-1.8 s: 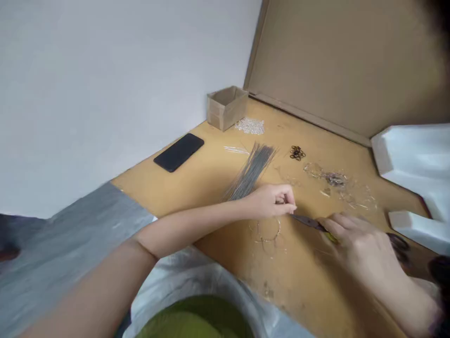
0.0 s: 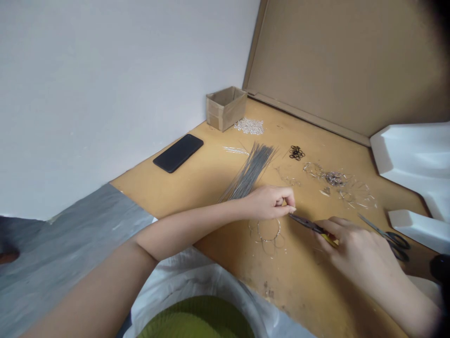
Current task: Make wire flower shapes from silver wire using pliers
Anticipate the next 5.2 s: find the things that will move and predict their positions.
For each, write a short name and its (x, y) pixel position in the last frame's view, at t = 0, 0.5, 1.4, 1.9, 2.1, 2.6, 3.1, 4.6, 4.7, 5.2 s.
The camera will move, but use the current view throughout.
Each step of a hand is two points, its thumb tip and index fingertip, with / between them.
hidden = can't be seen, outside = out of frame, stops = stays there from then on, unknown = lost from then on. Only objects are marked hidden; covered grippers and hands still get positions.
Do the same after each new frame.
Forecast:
yellow-handled needle-nose pliers: (319, 230) (318, 232) (324, 229) (326, 230) (318, 231) (311, 225) (311, 224) (314, 232) stops
left hand: (294, 211)/(289, 209) (294, 212)/(290, 211) (291, 211)/(289, 209) (284, 201)/(279, 198) (286, 205)/(280, 202) (290, 211)/(284, 209) (288, 212)/(285, 211) (289, 214)/(285, 213) (289, 214)/(285, 213) (289, 217)/(284, 218)
right hand: (318, 231)/(316, 230) (320, 234)/(315, 233) (326, 232)/(324, 231) (329, 235)/(330, 228) (323, 234)/(320, 223) (322, 227)/(314, 219) (324, 226)/(314, 219) (312, 233)/(307, 232) stops

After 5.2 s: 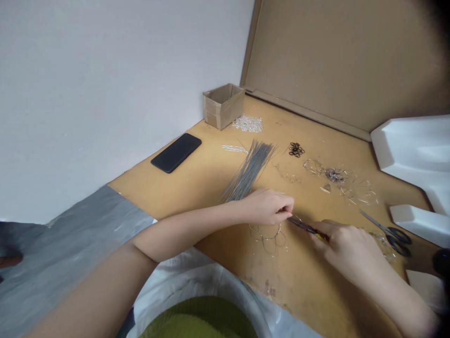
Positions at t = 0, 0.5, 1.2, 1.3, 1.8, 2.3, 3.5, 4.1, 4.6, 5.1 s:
yellow-handled needle-nose pliers: (314, 231) (309, 220) (291, 206) stops
silver wire flower: (269, 231) (268, 227) (270, 228) (270, 229) (270, 228) (269, 227) (266, 224) (272, 221) (276, 222) (277, 222)
left hand: (289, 215)/(285, 216) (292, 207)/(286, 204) (283, 206)/(282, 207) (283, 205)/(282, 206) (283, 208)/(283, 207) (283, 208)/(282, 207) (274, 207)/(274, 212) (277, 206)/(277, 210) (273, 212)/(286, 212) (291, 214)/(285, 221)
right hand: (313, 231)/(309, 232) (308, 221)/(305, 215) (298, 205)/(290, 208) (294, 206)/(289, 210) (295, 212)/(289, 217) (294, 210)/(291, 212) (285, 216)/(284, 218) (292, 213)/(290, 214) stops

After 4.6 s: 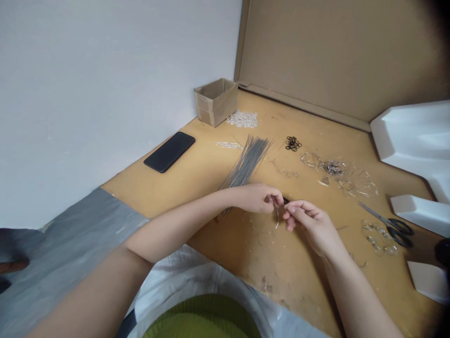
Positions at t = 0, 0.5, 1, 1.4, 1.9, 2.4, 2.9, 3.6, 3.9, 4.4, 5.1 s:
silver wire flower: (271, 218) (272, 218) (271, 211) (280, 206) (281, 206) (282, 207) (279, 211) stops
left hand: (268, 208)/(282, 207) (286, 210)/(280, 216) (283, 193)/(280, 201) (284, 185)/(281, 194) (286, 188)/(288, 194) (286, 185)/(288, 191) (287, 192)/(287, 199) stops
right hand: (288, 206)/(286, 209) (288, 207)/(286, 210) (288, 205)/(283, 203) (290, 204)/(284, 206) (293, 204)/(287, 203) (297, 203)/(287, 200) (292, 206)/(284, 206) (289, 207)/(286, 219) (287, 206)/(288, 220) (290, 204)/(287, 216) (291, 205)/(293, 207)

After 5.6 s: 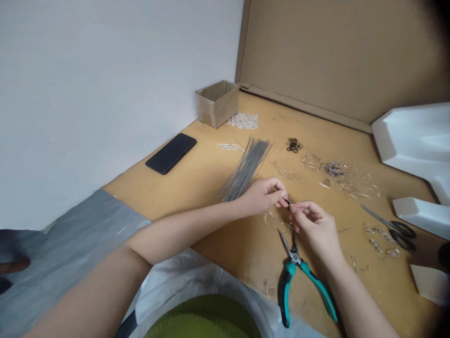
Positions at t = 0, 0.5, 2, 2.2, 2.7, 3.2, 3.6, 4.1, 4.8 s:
silver wire flower: (281, 215) (283, 214) (281, 225) (281, 226) (282, 227) (283, 229) (283, 229) (282, 224) (283, 222)
left hand: (287, 194)/(285, 197) (295, 192)/(290, 195) (291, 207)/(283, 212) (289, 206)/(286, 214) (290, 209)/(290, 214) (290, 212)/(287, 211) (290, 209)/(283, 207) (287, 206)/(281, 204) (288, 203)/(283, 202)
right hand: (291, 207)/(292, 209) (295, 205)/(296, 208) (285, 213)/(284, 216) (285, 214)/(283, 215) (286, 214)/(283, 214) (285, 215)/(284, 215) (286, 213)/(282, 213) (288, 208)/(285, 206) (290, 208)/(289, 209)

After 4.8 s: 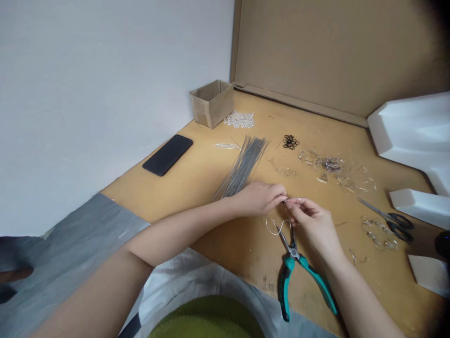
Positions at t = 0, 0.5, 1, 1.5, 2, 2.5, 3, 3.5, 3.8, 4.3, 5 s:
silver wire flower: (280, 218) (279, 217) (279, 216) (278, 218) (277, 219) (276, 217) (276, 218) (275, 219) (279, 221) (288, 210) (290, 210)
left hand: (285, 199)/(280, 198) (286, 203)/(281, 204) (288, 197)/(284, 202) (285, 195)/(288, 204) (282, 203)/(281, 208) (285, 201)/(283, 207) (285, 203)/(284, 207) (288, 202)/(281, 208) (286, 205)/(281, 211) (286, 211)/(287, 214) (285, 213)/(289, 215)

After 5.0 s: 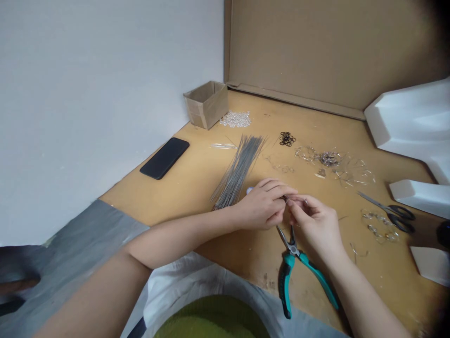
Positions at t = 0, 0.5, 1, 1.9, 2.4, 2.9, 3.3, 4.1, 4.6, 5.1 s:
silver wire flower: (287, 207) (274, 215) (276, 211) (277, 208) (278, 210) (278, 208) (279, 209) stops
left hand: (282, 210)/(286, 212) (285, 194)/(279, 200) (284, 190)/(278, 195) (282, 187)/(276, 193) (282, 188)/(278, 193) (279, 188)/(280, 191) (280, 188)/(281, 192) (279, 190)/(280, 188) (279, 191)/(273, 191) (279, 198)/(279, 200)
right hand: (288, 203)/(285, 202) (282, 206)/(281, 204) (287, 202)/(282, 199) (292, 197)/(289, 195) (292, 197)/(291, 193) (288, 200)/(285, 195) (288, 199)/(285, 196) (286, 200)/(284, 199) (286, 200)/(285, 200) (285, 203)/(283, 202)

